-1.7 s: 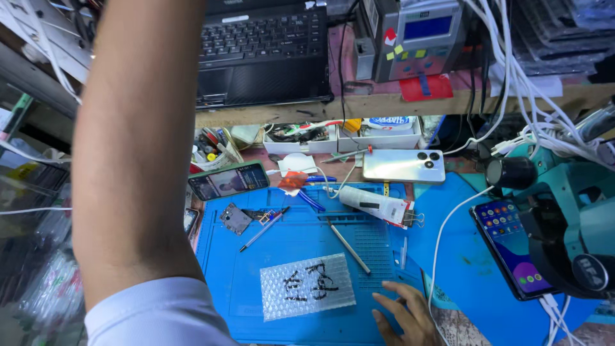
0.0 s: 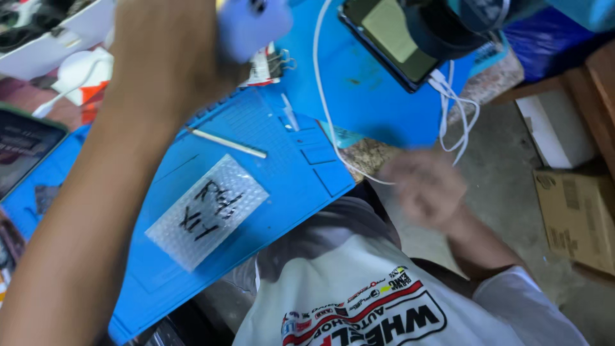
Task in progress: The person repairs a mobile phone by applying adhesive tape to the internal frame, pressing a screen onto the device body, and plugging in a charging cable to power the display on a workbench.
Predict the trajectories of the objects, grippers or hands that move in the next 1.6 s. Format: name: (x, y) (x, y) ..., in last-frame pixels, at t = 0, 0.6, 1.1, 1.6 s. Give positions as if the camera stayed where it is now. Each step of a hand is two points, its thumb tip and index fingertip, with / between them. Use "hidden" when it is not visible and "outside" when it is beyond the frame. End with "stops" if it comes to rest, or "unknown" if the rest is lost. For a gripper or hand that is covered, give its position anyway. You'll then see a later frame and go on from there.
white smartphone with three camera lenses: hidden (193, 210) (195, 212) (170, 239)
right hand: (391, 176)/(381, 168) (442, 83)/(420, 70) (449, 84)/(433, 71) (328, 218)/(318, 203)

